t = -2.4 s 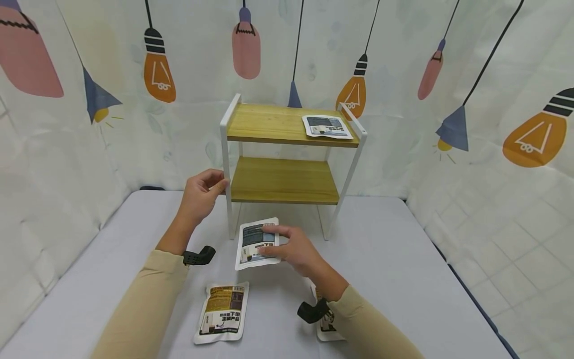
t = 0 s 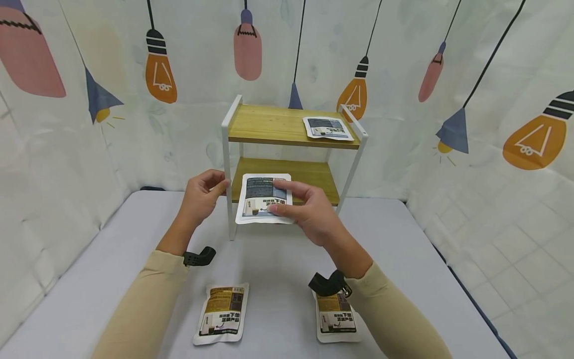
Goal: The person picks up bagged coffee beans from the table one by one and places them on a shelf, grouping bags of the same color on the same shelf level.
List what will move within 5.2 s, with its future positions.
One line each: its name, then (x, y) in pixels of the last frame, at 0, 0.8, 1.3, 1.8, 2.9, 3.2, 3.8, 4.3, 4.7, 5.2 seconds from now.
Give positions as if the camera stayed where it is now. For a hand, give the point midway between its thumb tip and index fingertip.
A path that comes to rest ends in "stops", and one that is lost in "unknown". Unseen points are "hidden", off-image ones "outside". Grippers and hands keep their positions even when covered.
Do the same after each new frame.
white and blue coffee bag: (265, 198) (263, 178) (263, 166) (263, 157) (263, 144) (263, 141) (264, 135) (264, 132) stops
right hand: (262, 196) (261, 175) (260, 161) (261, 152) (258, 147) (258, 144) (260, 139) (259, 137) stops

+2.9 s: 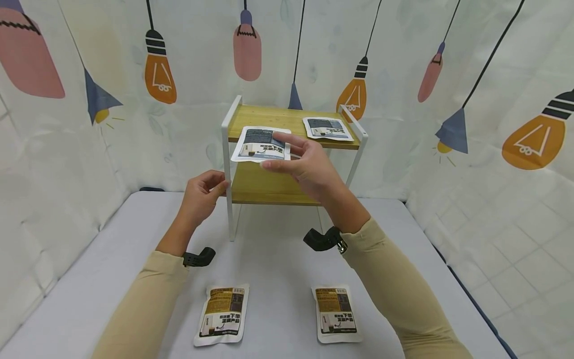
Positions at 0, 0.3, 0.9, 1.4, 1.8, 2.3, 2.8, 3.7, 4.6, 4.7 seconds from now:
white and blue coffee bag: (263, 145) (263, 141) (264, 136) (264, 132) (263, 130) (263, 128) (264, 126) stops
right hand: (258, 147) (258, 145) (260, 139) (260, 137) (257, 136) (257, 134) (258, 133) (261, 133) (264, 139) (267, 143)

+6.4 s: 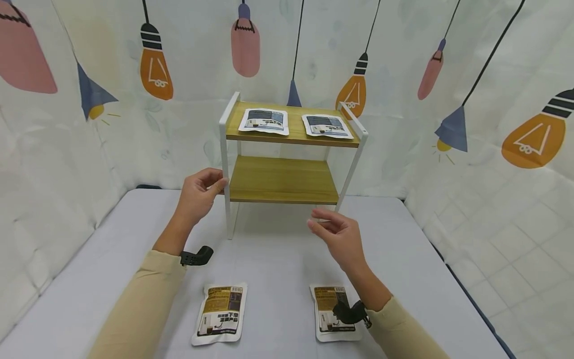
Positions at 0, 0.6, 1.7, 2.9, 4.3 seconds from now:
right hand: (302, 220) (316, 248) (328, 295) (323, 305) (321, 305)

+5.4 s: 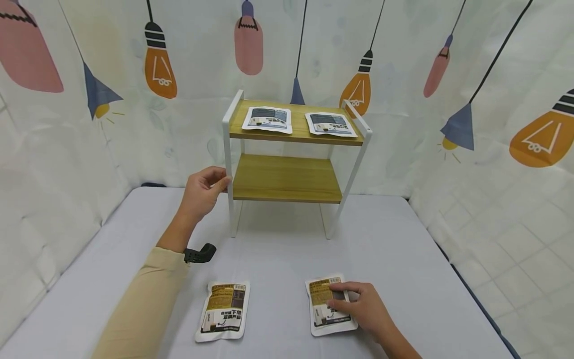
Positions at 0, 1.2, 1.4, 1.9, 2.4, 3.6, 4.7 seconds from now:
white and brown coffee bag: (330, 304) (325, 269) (323, 264) (322, 253) (321, 242) (321, 219) (318, 209)
right hand: (320, 300) (317, 265) (316, 259) (314, 248) (315, 236) (316, 213) (313, 208)

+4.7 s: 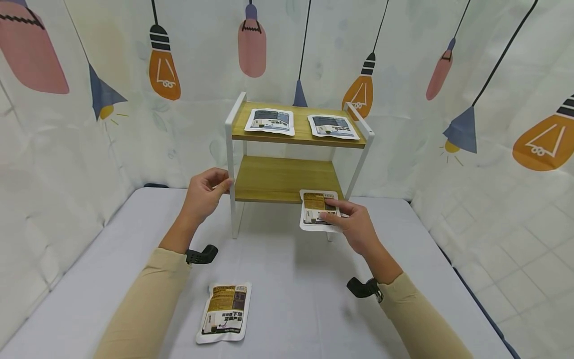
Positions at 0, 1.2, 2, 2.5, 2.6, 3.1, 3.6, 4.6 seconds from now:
white and brown coffee bag: (320, 210) (321, 208) (321, 203) (321, 200) (321, 199) (320, 195) (320, 193) (319, 187)
right hand: (315, 209) (317, 216) (317, 212) (317, 208) (317, 208) (319, 205) (319, 203) (320, 198)

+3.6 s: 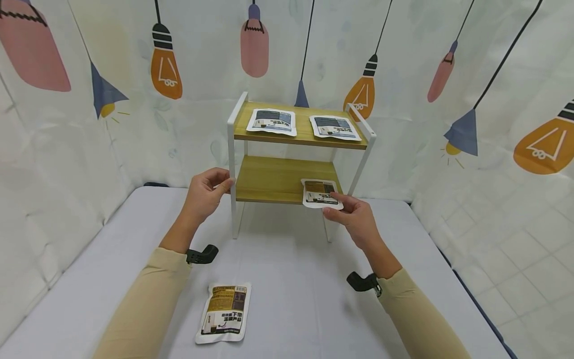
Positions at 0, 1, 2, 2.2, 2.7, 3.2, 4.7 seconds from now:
right hand: (320, 203) (321, 199) (318, 199) (318, 199) (316, 202) (310, 212) (266, 281)

